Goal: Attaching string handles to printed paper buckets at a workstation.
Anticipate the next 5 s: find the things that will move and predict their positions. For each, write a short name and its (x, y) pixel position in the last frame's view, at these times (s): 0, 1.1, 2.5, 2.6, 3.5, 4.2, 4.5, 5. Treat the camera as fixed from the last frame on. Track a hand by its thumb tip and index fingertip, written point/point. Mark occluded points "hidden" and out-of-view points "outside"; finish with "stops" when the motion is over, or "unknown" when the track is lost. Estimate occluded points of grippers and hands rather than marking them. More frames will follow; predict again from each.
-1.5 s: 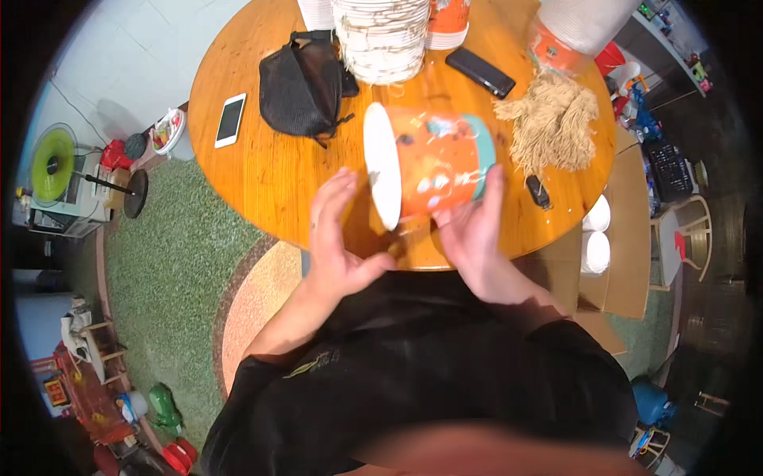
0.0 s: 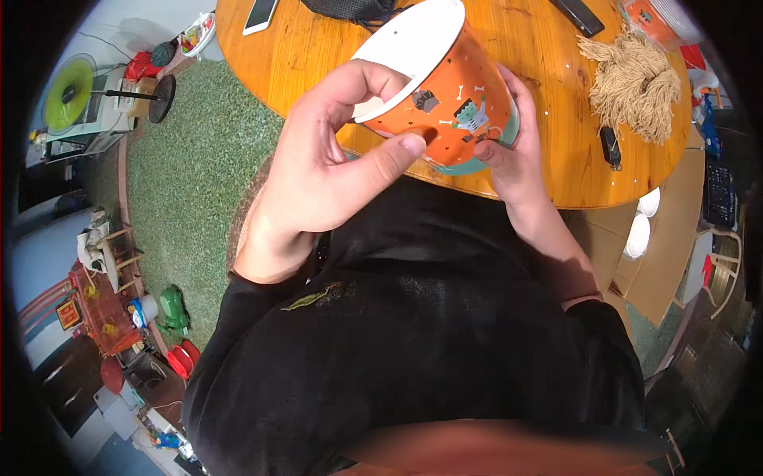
orange printed paper bucket: (439, 90) (423, 50) (425, 68) (425, 68) (425, 68) (425, 68) (425, 68) (438, 96)
tan string strand: hidden hidden (548, 153) (549, 153) (480, 180) (481, 192) (502, 174) (499, 154)
left hand: (425, 137)/(408, 113) (436, 125)/(436, 104) (468, 216)/(493, 195) (466, 210)/(488, 192) (435, 166)/(437, 159) (443, 175)/(446, 172) (412, 128)/(411, 102) (444, 122)/(450, 92)
right hand: (474, 150)/(497, 68) (597, 125)/(601, 116) (479, 213)/(491, 209) (476, 213)/(487, 207) (455, 183)/(462, 170) (455, 187)/(464, 181) (474, 164)/(485, 165) (475, 140)/(486, 149)

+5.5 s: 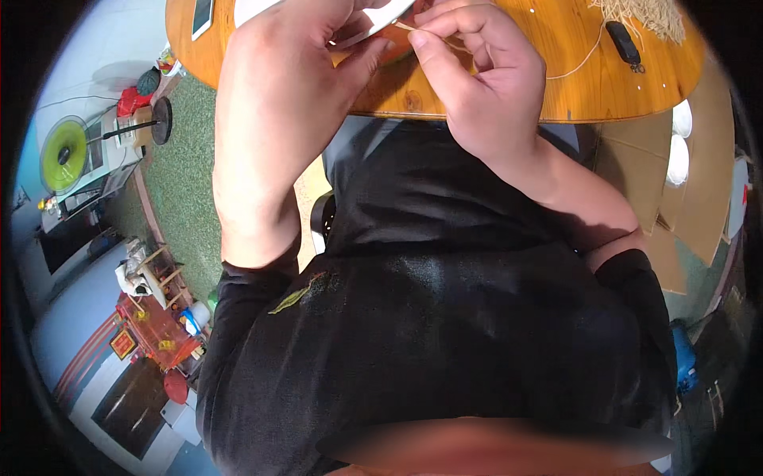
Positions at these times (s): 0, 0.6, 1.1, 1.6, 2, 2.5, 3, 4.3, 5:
orange printed paper bucket: (379, 24) (378, 24) (376, 29) (382, 34) (386, 13) (374, 8) (383, 20) stops
tan string strand: (463, 50) (465, 46) (463, 36) (464, 1) (431, 20) (450, 27) (444, 29) (381, 11) (402, 49)
left hand: (376, 48)/(364, 10) (383, 45)/(374, 6) (349, 11)/outside (383, 26)/(383, 21) (367, 5)/(366, 4) (347, 26)/(347, 20) (353, 26)/(358, 18) (386, 60)/outside (391, 59)/(373, 2)
right hand: (427, 40)/(444, 50) (425, 30)/(446, 41) (418, 28)/(434, 33) (417, 35)/(428, 33) (443, 39)/(437, 29) (449, 16)/(462, 14) (432, 38)/(436, 18) unknown

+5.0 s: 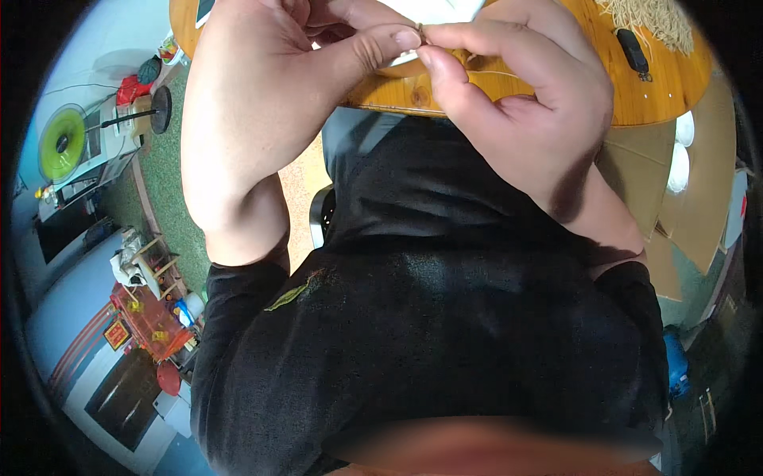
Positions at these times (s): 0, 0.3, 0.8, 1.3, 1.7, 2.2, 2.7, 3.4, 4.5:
orange printed paper bucket: (411, 14) (411, 16) (422, 18) (420, 14) (404, 12) (401, 18) (386, 5) (469, 50) (481, 32)
tan string strand: (427, 42) (434, 35) (448, 43) (442, 40) (432, 43) (447, 33) (450, 36) (482, 75) (503, 26)
left hand: (418, 50)/outside (426, 32)/outside (430, 56)/(433, 24) (428, 46)/(431, 32) (415, 45)/(417, 36) (391, 64)/(400, 53) (391, 70)/(394, 59) (485, 19)/outside (468, 29)/outside
right hand: (446, 61)/(451, 36) (461, 47)/(476, 44) (469, 31)/(449, 33) (459, 56)/(463, 34) (452, 65)/(452, 50) (489, 29)/(494, 19) (520, 17)/(518, 3) outside (507, 85)/(503, 83)

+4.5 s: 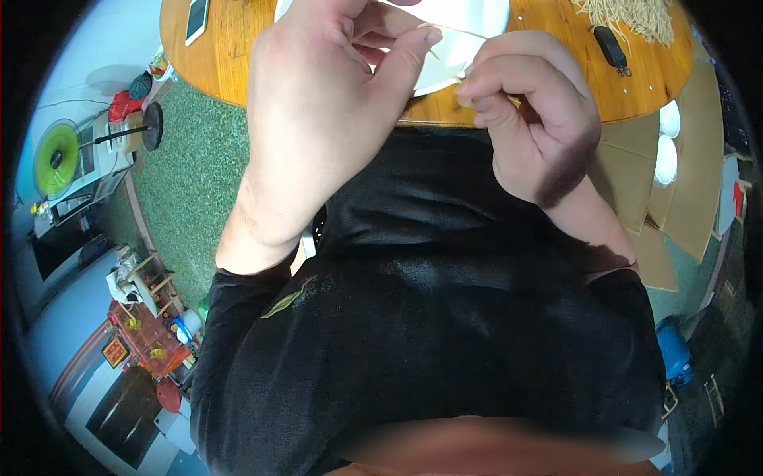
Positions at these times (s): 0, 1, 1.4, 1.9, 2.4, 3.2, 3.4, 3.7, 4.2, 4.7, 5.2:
orange printed paper bucket: (441, 42) (423, 44) (430, 59) (414, 69) (391, 49) (395, 120) (408, 118) (408, 138) (423, 120) (425, 116) (403, 105)
tan string strand: (463, 33) (416, 77) (454, 32) (449, 45) (392, 57) (467, 54) (474, 54) (491, 84) (488, 113) (507, 93) (521, 87)
left hand: (428, 39)/(403, 4) (393, 60)/(378, 5) (422, 26)/outside (408, 50)/outside outside unknown
right hand: (471, 93)/(466, 92) (462, 87)/(447, 76) (480, 64)/(466, 54) (475, 72)/(461, 64) (481, 68)/(462, 60) (500, 104)/(488, 91) (506, 99)/(509, 85) (535, 89)/(522, 70) (559, 144)/(572, 97) (572, 112)/(556, 67) (525, 67)/(488, 58)

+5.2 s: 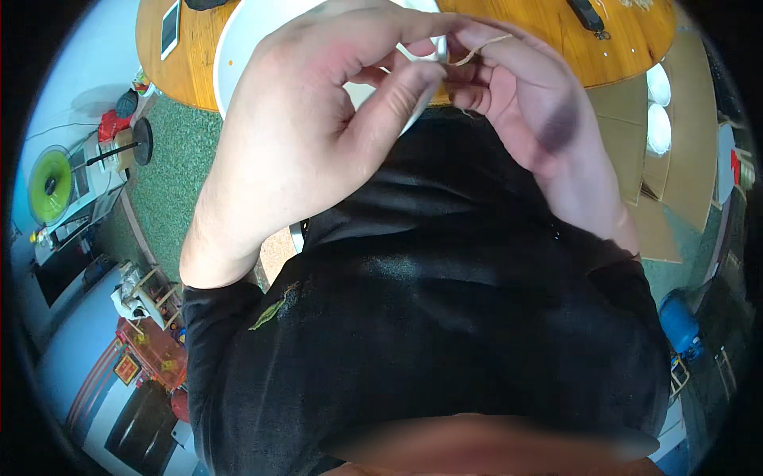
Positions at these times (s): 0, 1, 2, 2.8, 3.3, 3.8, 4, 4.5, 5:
orange printed paper bucket: (358, 86) (380, 103) (368, 98) (368, 101) (359, 98) (369, 91) (358, 92) (361, 84) (358, 105)
tan string strand: (477, 50) (404, 16) (448, 56) (451, 45) (451, 25) (454, 11) (440, 2) (427, 13) (476, 12)
left hand: (434, 82)/(438, 36) (476, 32)/(478, 30) (423, 16)/(434, 22) (438, 45)/(452, 37) (415, 28)/(432, 27) (414, 34)/(434, 28) outside outside outside
right hand: (481, 31)/(444, 29) (464, 36)/outside (463, 69)/(455, 66) (462, 79)/(471, 68) (442, 91)/(440, 93) (493, 27)/(458, 13) (492, 26)/(456, 10) (449, 15)/(429, 18) (443, 44)/(434, 47)

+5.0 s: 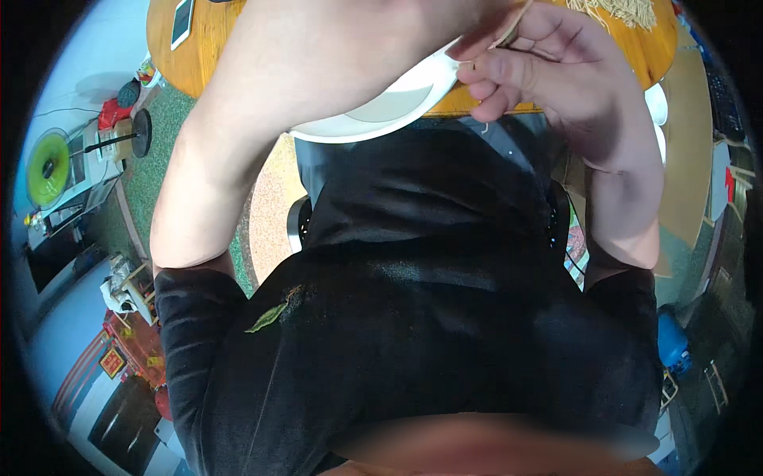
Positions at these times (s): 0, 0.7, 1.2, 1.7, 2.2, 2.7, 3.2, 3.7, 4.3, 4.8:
orange printed paper bucket: (387, 105) (437, 58) (435, 59) (408, 134) (438, 101) (286, 48) (314, 31) (292, 39) (290, 72) (295, 42)
tan string strand: (507, 30) (550, 67) (549, 66) (560, 120) (562, 73) (584, 96) (566, 86) (475, 49) (387, 79) (380, 14)
left hand: (480, 10)/outside (475, 79)/(497, 35) (490, 72)/(513, 20) (462, 52)/(490, 30) (446, 58)/(474, 41) (487, 92)/(482, 76) (443, 95)/(448, 82) (292, 125)/(298, 107) (189, 123)/(190, 106) (275, 116)/(285, 88)
right hand: (473, 56)/(461, 58) (517, 76)/(505, 55) (501, 58)/(506, 47) (494, 74)/(496, 74) (535, 62)/(547, 54) (519, 69)/(540, 66) (533, 93)/(557, 79) unknown

